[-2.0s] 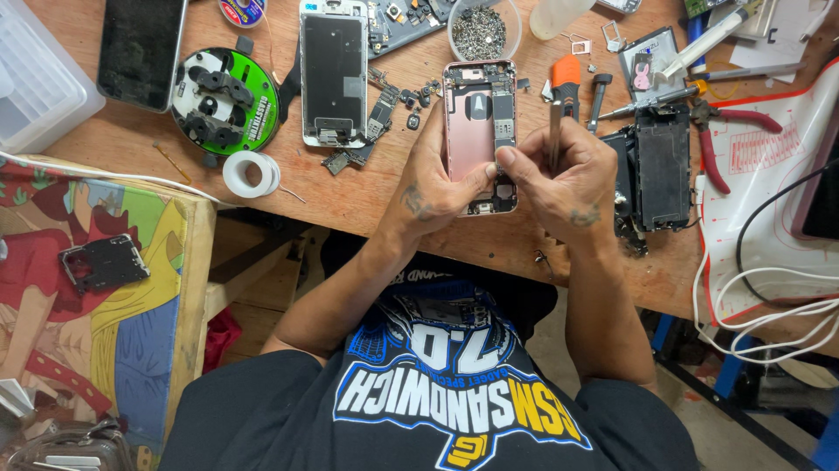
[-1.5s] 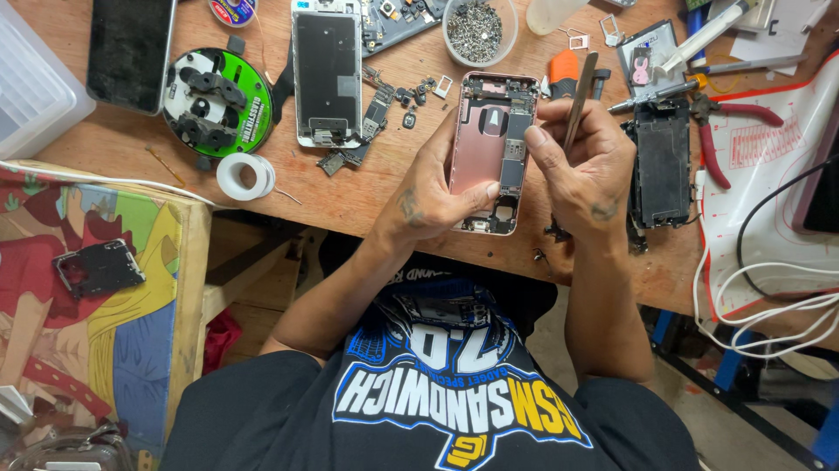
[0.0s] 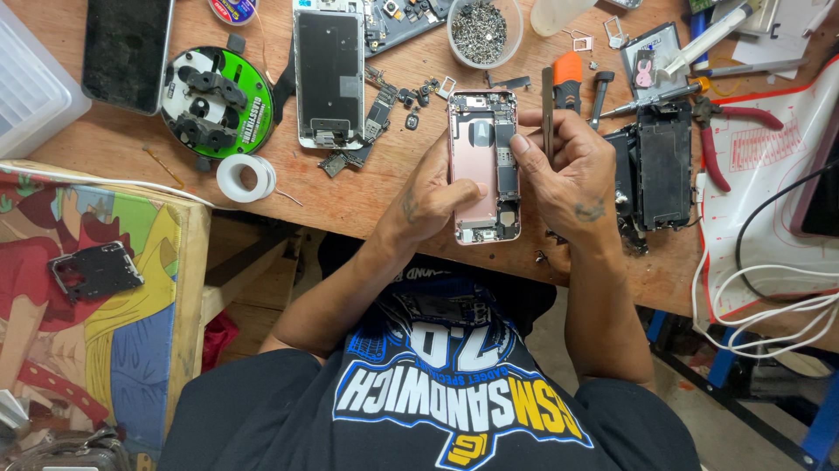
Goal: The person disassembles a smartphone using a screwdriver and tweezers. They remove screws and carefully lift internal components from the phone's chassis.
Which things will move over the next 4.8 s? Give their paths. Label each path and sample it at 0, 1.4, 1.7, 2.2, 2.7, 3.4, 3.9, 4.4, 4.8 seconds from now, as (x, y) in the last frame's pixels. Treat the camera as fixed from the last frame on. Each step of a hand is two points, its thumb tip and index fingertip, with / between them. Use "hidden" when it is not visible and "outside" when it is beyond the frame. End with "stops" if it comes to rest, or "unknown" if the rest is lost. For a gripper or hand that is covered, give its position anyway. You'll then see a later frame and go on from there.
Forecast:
rose-gold phone chassis: (485, 166) (486, 164) (488, 163) (488, 162) (491, 163) (493, 170) (492, 176) (489, 180) (486, 184)
metal tweezers: (548, 115) (529, 139) (522, 138) (519, 134) (522, 136) (532, 138) (545, 142) (543, 138) (543, 134)
left hand: (472, 189)/(498, 127) (478, 185)/(492, 120) (480, 184)/(491, 115) (483, 182)/(491, 115) (489, 185)/(497, 127) (487, 193)/(502, 132) (476, 194)/(501, 149) (474, 195)/(498, 163) (471, 200)/(499, 163)
right hand: (517, 140)/(520, 121) (537, 159)/(541, 126) (524, 157)/(523, 118) (519, 152)/(519, 119) (520, 150)/(518, 123) (535, 155)/(528, 132) (553, 160)/(540, 136) (562, 160)/(547, 140) (582, 144)/(553, 133)

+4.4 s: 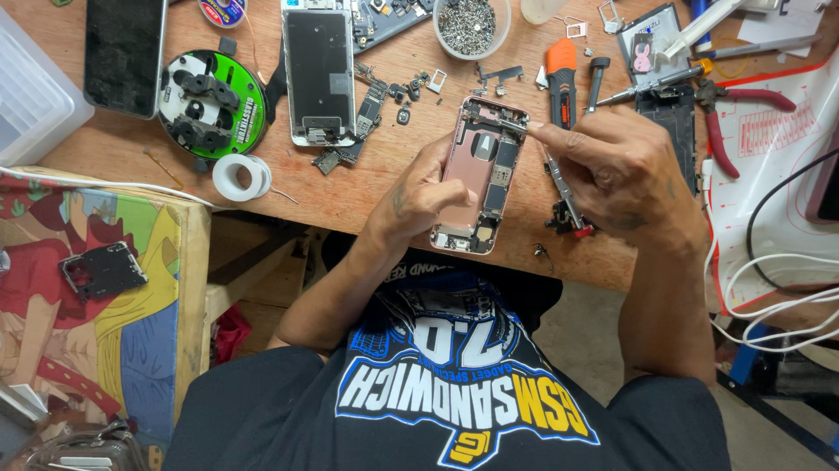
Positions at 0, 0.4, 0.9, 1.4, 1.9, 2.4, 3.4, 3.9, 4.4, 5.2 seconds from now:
metal tweezers: (530, 131) (531, 128) (576, 112) (514, 159) (513, 206) stops
red-handled cutting pliers: (728, 110) (728, 110) (728, 110) (728, 110) (722, 114) (718, 117) (534, 165) (539, 152) (541, 154) (556, 163)
left hand: (465, 192)/(489, 158) (462, 196)/(491, 158) (476, 176)/(492, 142) (472, 171)/(484, 126) (465, 177)/(475, 115) (470, 179)/(482, 114) (480, 180)/(494, 125) (483, 178)/(494, 116) (483, 179)/(492, 116) (473, 189)/(494, 156)
right hand: (553, 152)/(535, 132) (574, 136)/(542, 125) (587, 130)/(596, 122) (504, 159)/(530, 167) (667, 127)/(679, 95) (698, 169)/(749, 89) (534, 181)/(551, 146) (538, 168)/(554, 140) (538, 170)/(554, 143) (559, 175)/(567, 146)

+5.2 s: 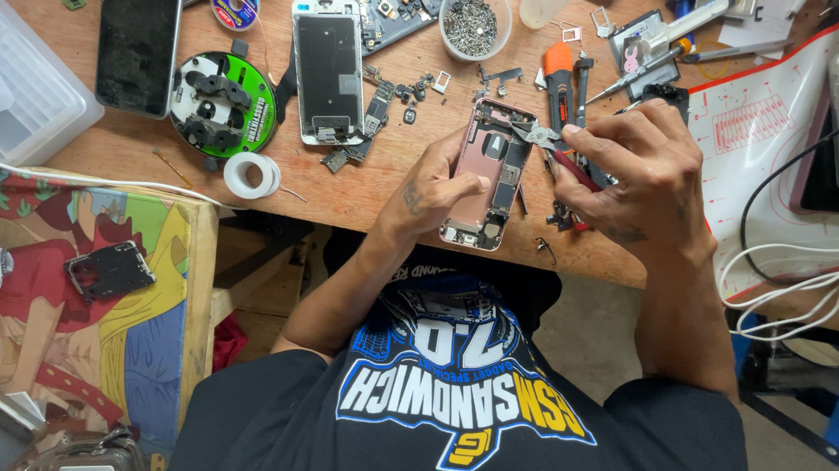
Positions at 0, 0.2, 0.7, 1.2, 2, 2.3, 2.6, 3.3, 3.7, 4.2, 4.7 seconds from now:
rose-gold phone chassis: (488, 174) (486, 180) (494, 169) (496, 163) (498, 158) (498, 160) (496, 167) (483, 180) (489, 171) stops
red-handled cutting pliers: (565, 152) (570, 154) (550, 149) (542, 146) (535, 141) (539, 144) (544, 149) (566, 152) (570, 143) (544, 149) (537, 149)
left hand: (482, 181)/(502, 149) (478, 184)/(497, 160) (489, 177)/(507, 130) (492, 173)/(504, 124) (497, 173)/(505, 119) (494, 178)/(506, 120) (492, 179)/(507, 128) (473, 186)/(489, 172) (485, 180)/(497, 161) (491, 178)/(508, 143) (495, 177)/(506, 149)
right hand: (567, 165)/(575, 135) (571, 165)/(573, 132) (551, 167)/(564, 130) (541, 159)/(558, 135) (528, 160)/(546, 131) (534, 160)/(546, 129) (542, 165)/(551, 133) (566, 163)/(567, 136) (564, 160)/(576, 123) (539, 167)/(557, 139) (533, 165)/(549, 139)

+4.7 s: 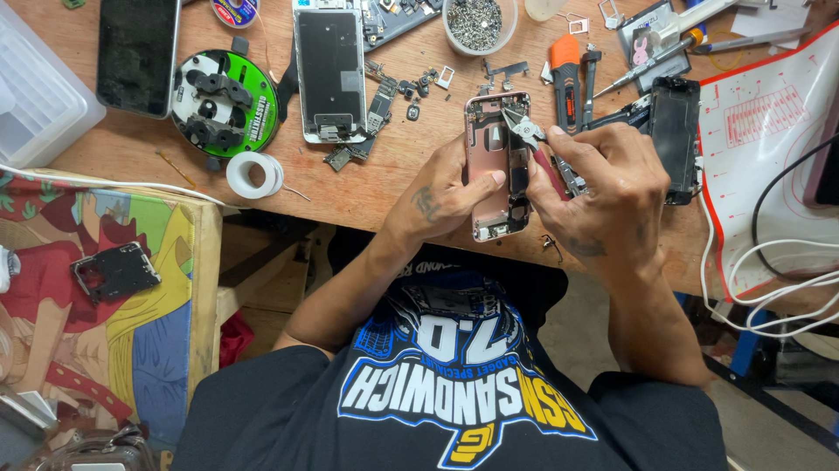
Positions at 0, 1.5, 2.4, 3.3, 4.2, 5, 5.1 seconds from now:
rose-gold phone chassis: (498, 166) (497, 165) (494, 171) (498, 167) (499, 164) (477, 198) (481, 195)
red-handled cutting pliers: (543, 150) (549, 149) (549, 153) (563, 148) (539, 152) (578, 168) (578, 165)
left hand: (498, 176)/(510, 147) (497, 174)/(512, 147) (491, 179)/(501, 164) (499, 175)/(508, 157) (503, 177)/(511, 158) (475, 192)/(490, 191) (479, 188)/(490, 187)
right hand: (539, 165)/(555, 138) (544, 164)/(564, 135) (547, 168)/(559, 133) (558, 168)/(575, 134) (538, 164)/(549, 135) (582, 178)/(580, 150) (582, 177)/(582, 147)

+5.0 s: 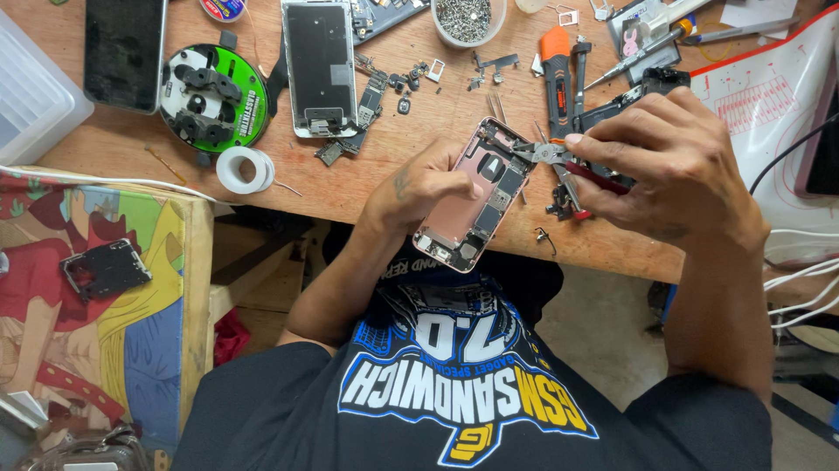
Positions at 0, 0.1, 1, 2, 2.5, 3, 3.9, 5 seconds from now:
rose-gold phone chassis: (473, 195) (477, 191) (496, 168) (495, 160) (490, 178) (480, 191) (497, 167) (493, 150)
red-handled cutting pliers: (573, 164) (573, 160) (534, 156) (522, 159) (533, 162) (553, 168) (536, 156) (521, 151)
left hand: (472, 189)/(487, 188) (476, 185)/(486, 183) (499, 178)/(506, 162) (499, 174)/(499, 166) (491, 182)/(501, 166) (474, 188)/(466, 199) (498, 177)/(507, 165) (499, 167)/(502, 160)
right hand: (577, 174)/(575, 145) (577, 172)/(577, 142) (533, 171)/(548, 142) (515, 174)/(533, 141) (526, 175)/(540, 144) (549, 176)/(552, 144) (534, 169)/(550, 139) (514, 169)/(535, 135)

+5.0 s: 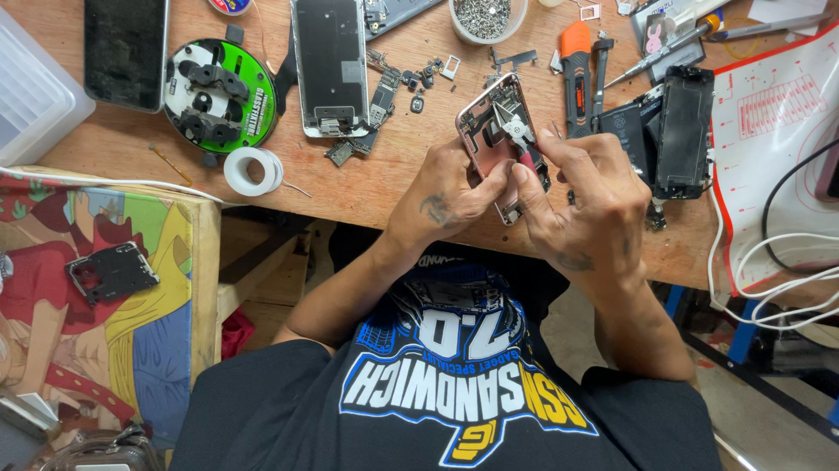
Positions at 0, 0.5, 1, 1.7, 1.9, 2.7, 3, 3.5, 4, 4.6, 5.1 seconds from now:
rose-gold phone chassis: (501, 148) (500, 163) (503, 175) (499, 187) (497, 189) (507, 175) (506, 170) (504, 156) (503, 156) (504, 154) (501, 174)
red-handled cutting pliers: (530, 150) (538, 154) (549, 156) (565, 163) (573, 161) (561, 154) (547, 157) (533, 154) (532, 154) (525, 151) (540, 156)
left hand: (507, 166)/(510, 158) (505, 173)/(509, 159) (501, 181)/(514, 172) (495, 188)/(499, 188) (493, 189)/(496, 187) (505, 179)/(515, 174) (507, 173)/(519, 162) (507, 169)/(514, 154) (507, 167)/(512, 155) (517, 171)/(509, 162) (500, 176)/(512, 161)
right hand: (522, 168)/(545, 134) (535, 166)/(553, 136) (545, 170)/(563, 143) (557, 174)/(571, 143) (569, 176)/(574, 142) (558, 172)/(574, 137) (543, 172)/(561, 145) (530, 164)/(544, 140) (528, 164)/(544, 137) (515, 168)/(536, 142) (532, 169)/(552, 141)

